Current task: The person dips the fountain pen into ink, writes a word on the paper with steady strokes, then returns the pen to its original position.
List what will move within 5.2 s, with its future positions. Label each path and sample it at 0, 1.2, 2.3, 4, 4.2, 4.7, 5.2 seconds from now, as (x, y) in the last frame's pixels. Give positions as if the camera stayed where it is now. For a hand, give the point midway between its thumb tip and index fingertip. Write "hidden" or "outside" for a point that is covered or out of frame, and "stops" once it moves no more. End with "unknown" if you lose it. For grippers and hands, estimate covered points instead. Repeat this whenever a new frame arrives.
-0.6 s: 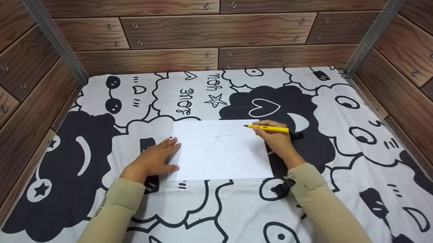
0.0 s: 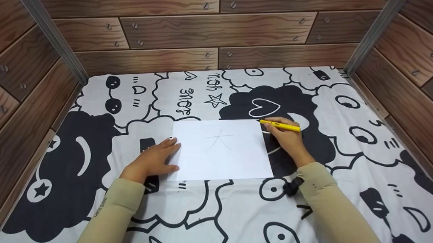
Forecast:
yellow fountain pen: (280, 126) (307, 125) (319, 128) (307, 141) (306, 143) (305, 146) (302, 146)
right hand: (270, 126) (295, 124) (306, 126) (306, 142) (304, 144) stops

